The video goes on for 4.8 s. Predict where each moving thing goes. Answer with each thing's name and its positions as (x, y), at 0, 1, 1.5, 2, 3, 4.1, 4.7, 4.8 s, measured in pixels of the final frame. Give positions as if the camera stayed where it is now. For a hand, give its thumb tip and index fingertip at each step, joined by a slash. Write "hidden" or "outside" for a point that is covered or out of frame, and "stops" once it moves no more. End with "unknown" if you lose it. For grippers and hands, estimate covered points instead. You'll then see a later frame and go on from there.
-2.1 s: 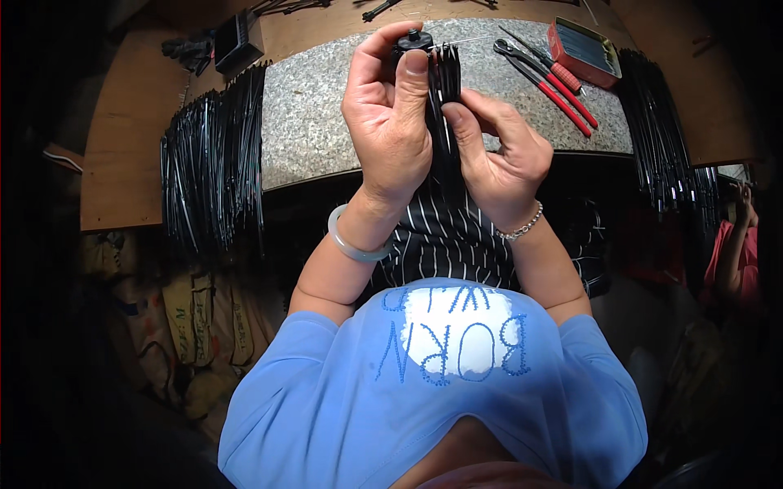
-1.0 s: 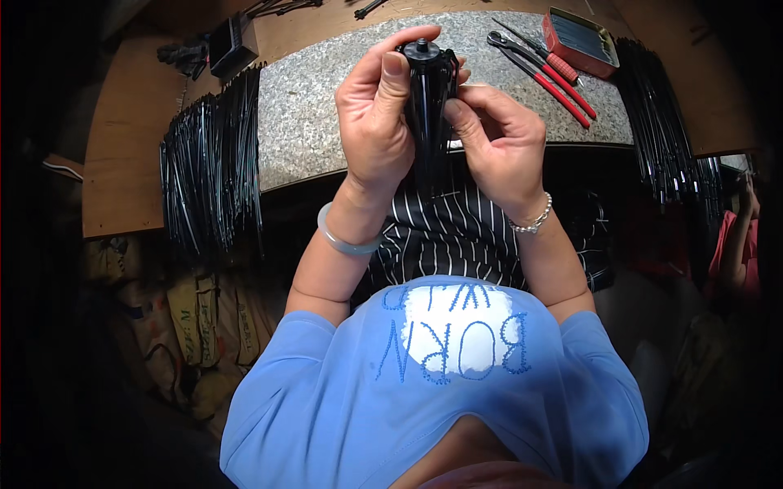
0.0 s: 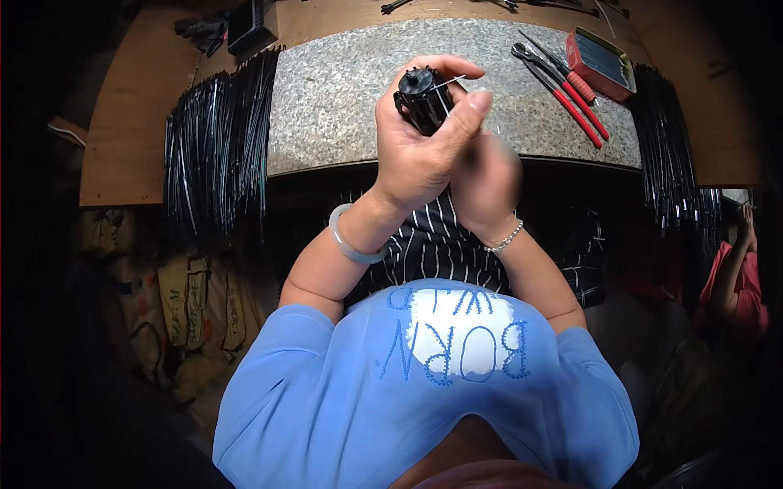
black folded umbrella frame: (433, 125) (385, 126) (377, 110) (382, 120) (387, 118) (412, 124) (446, 85) (529, 76)
red-handled pincers: (560, 88) (541, 73) (510, 100) (489, 159) (487, 132) (515, 133) (580, 122) (580, 122)
left hand: (480, 97)/(479, 67) (414, 76)/(418, 60) (404, 69)/(410, 54) (422, 93)/(431, 77) (426, 101)/(436, 86) (438, 113)/(458, 88) (312, 46)/(350, 28) (418, 65)/(465, 76)
right hand: (438, 154)/(449, 128) (556, 113)/(558, 109) (558, 145)/(554, 119) (551, 246)/(540, 220) (532, 183)/(527, 128) (563, 173)/(557, 147) (488, 132)/(500, 85) (553, 76)/(525, 32)

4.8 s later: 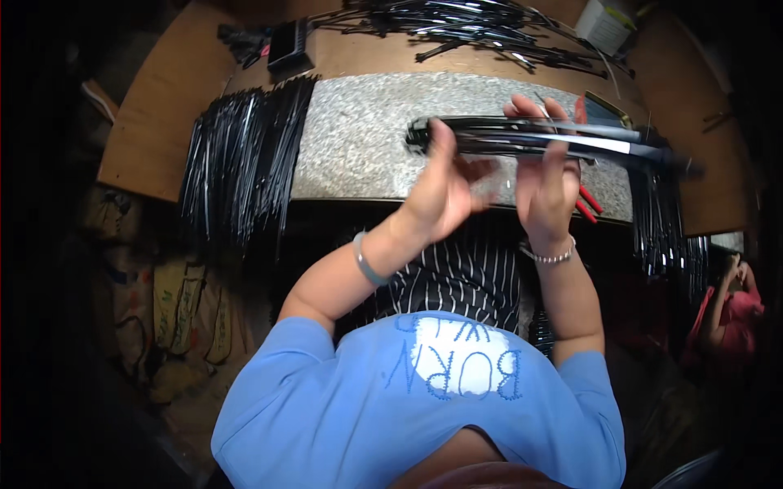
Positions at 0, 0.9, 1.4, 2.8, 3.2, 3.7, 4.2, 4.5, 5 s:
black folded umbrella frame: (538, 139) (502, 97) (503, 103) (508, 95) (508, 97) (508, 98) (523, 112) (515, 112) (515, 109)
left hand: (447, 120)/(485, 134) (526, 97)/(516, 33) (519, 74)/(519, 9) (524, 100)/(513, 48) (527, 100)/(508, 45) (529, 86)/(521, 38) unknown
right hand: (558, 142)/(540, 101) (546, 124)/(504, 89) (505, 103)/(514, 74) (495, 143)/(521, 100) (498, 131)/(517, 92) (492, 117)/(525, 74) (523, 117)/(534, 59) (517, 116)/(498, 71) (514, 124)/(518, 108)

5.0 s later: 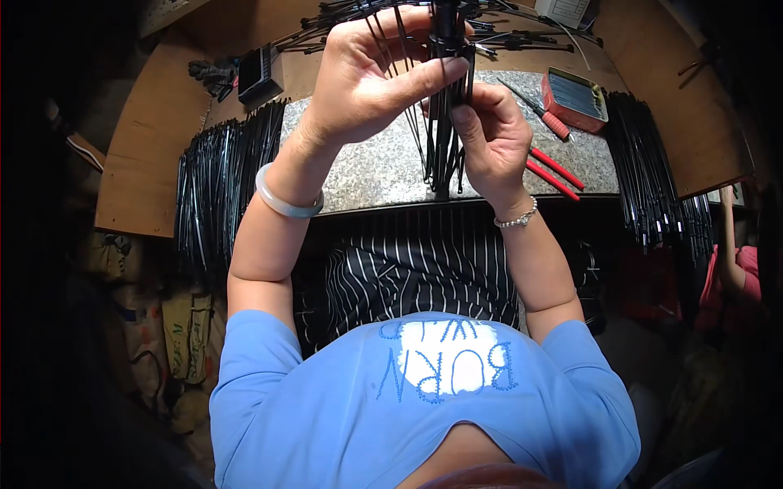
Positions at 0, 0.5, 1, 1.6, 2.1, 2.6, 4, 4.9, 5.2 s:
black folded umbrella frame: (447, 98) (456, 94) (444, 84) (430, 79) (410, 128) (411, 152) (422, 150) (383, 146) (386, 159)
red-handled pincers: (538, 161) (538, 161) (538, 161) (538, 161) (538, 161) (538, 161) (464, 114) (483, 159) (467, 202)
left hand: (457, 68)/(460, 15) (460, 66)/(463, 16) (467, 59)/(460, 8) (445, 58)/(426, 5) (400, 101)/(427, 67) (450, 141)/(456, 117) (446, 154)/(456, 144) (410, 135)/(422, 123) (418, 153)/(432, 128)
right hand: (451, 113)/(454, 97) (449, 111)/(457, 99) (438, 109)/(448, 96) (444, 117)/(465, 102) (442, 206)/(429, 202) (431, 174)/(461, 140) (438, 167)/(439, 149) (524, 198)/(526, 179) (507, 265)/(480, 238)

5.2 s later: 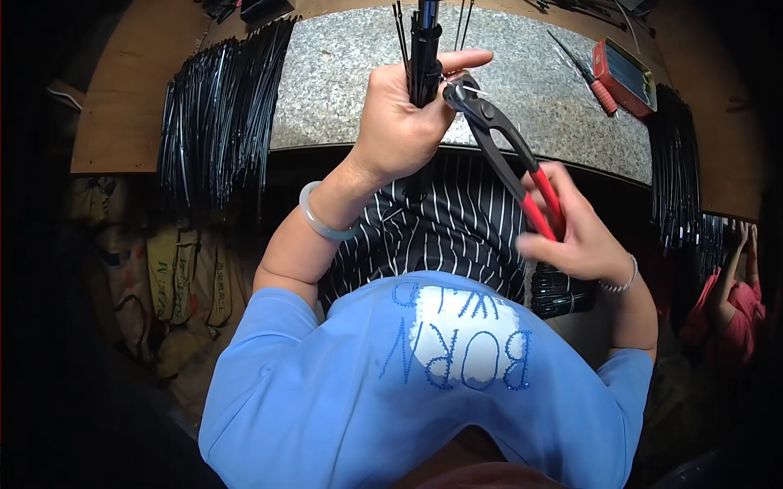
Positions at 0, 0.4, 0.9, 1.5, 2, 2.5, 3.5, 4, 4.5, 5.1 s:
black folded umbrella frame: (422, 88) (420, 90) (421, 90) (449, 87) (424, 98) (579, 81) hidden hidden hidden hidden
red-handled pincers: (508, 156) (504, 153) (502, 139) (524, 138) (548, 106) (551, 116) (551, 116) (589, 112) stops
left hand: (465, 87)/(487, 61) (470, 97)/(488, 71) (465, 91)/(486, 69) (463, 88)/(493, 74) (449, 28)/outside outside (315, 75)/(300, 65) (225, 79)/(203, 84) (228, 64)/(212, 70) (202, 57)/(194, 58)
right hand: (541, 238)/(518, 202) (528, 242)/(515, 185) (531, 194)/(527, 143) (551, 181)/(548, 166) (564, 134)/(577, 110) (523, 146)/(517, 125) (590, 126)/(598, 108) (596, 135)/(607, 119) stops

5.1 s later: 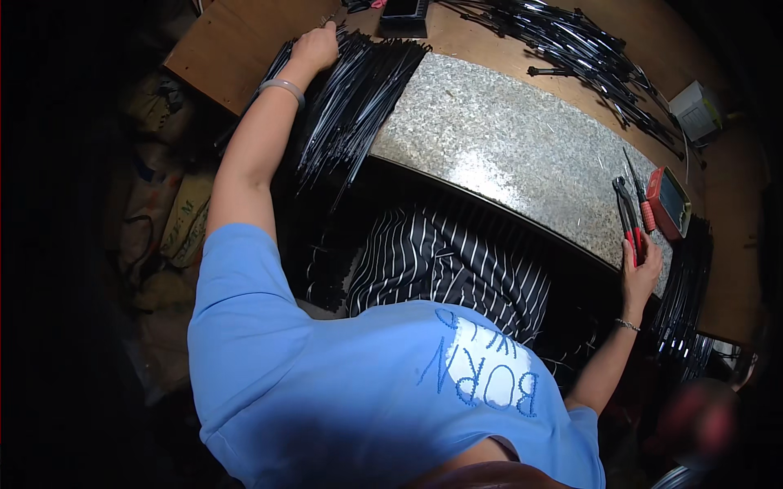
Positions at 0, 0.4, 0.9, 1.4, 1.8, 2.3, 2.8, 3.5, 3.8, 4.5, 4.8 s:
red-handled pincers: (630, 221) (629, 222) (629, 224) (641, 236) stops
small bunch of black umbrella ribs: hidden hidden hidden hidden (381, 32) (557, 14) (638, 123) (672, 209) (665, 202) (614, 160) (617, 144)
loose black umbrella ribs: (288, 92) (325, 53) (354, 19) (362, 5) outside outside (502, 75) (529, 160) stops
left hand: (331, 37)/(323, 34) (375, 16)/(363, 8) outside outside outside unknown
right hand: (628, 243)/(642, 232) (628, 244)/(642, 234) (626, 246)/(642, 234) (426, 133)/(469, 86) (384, 28)/(367, 45) (561, 28)/(542, 30) (633, 133)/(610, 119) (670, 234)/(658, 200) (658, 225)/(646, 191) (607, 205)/(600, 178) (604, 217)/(592, 186)

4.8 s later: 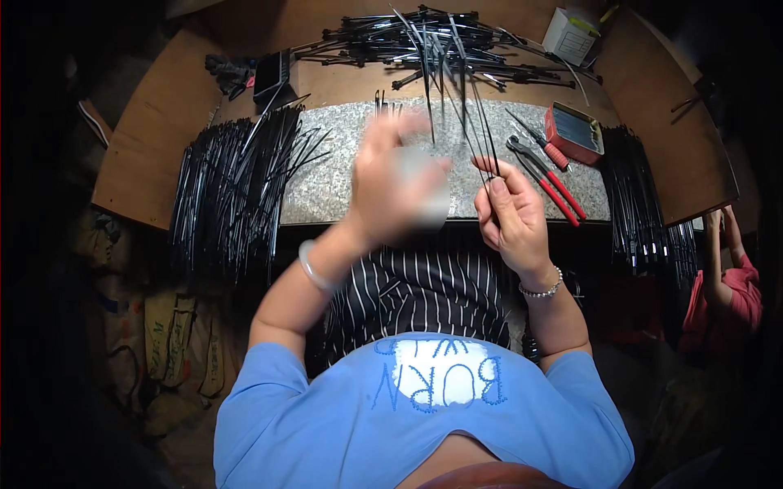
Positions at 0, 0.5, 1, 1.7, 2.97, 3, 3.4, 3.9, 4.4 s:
small bunch of black umbrella ribs: (471, 110) (469, 115) (479, 113) (483, 118) (499, 130) (500, 128) (558, 145) (493, 115) (498, 94)
loose black umbrella ribs: (387, 110) (387, 110) (387, 110) (387, 110) (387, 110) (387, 110) (387, 110) (387, 110) (366, 162)
left hand: (447, 149)/(427, 120) (461, 74)/(445, 24) (461, 72)/(456, 37) (469, 82)/(463, 44) (500, 107)/(506, 49) (502, 113)/(508, 53) (374, 211)/(344, 222) (457, 267)/(461, 268) (391, 215)/(411, 230)
right hand: (490, 181)/(469, 160) (486, 201)/(470, 166) (492, 161)/(472, 133) (493, 154)/(471, 130) (518, 157)/(489, 138) (522, 157)/(491, 138) (575, 174)/(542, 145) (490, 174)/(481, 155) (512, 153)/(495, 137)

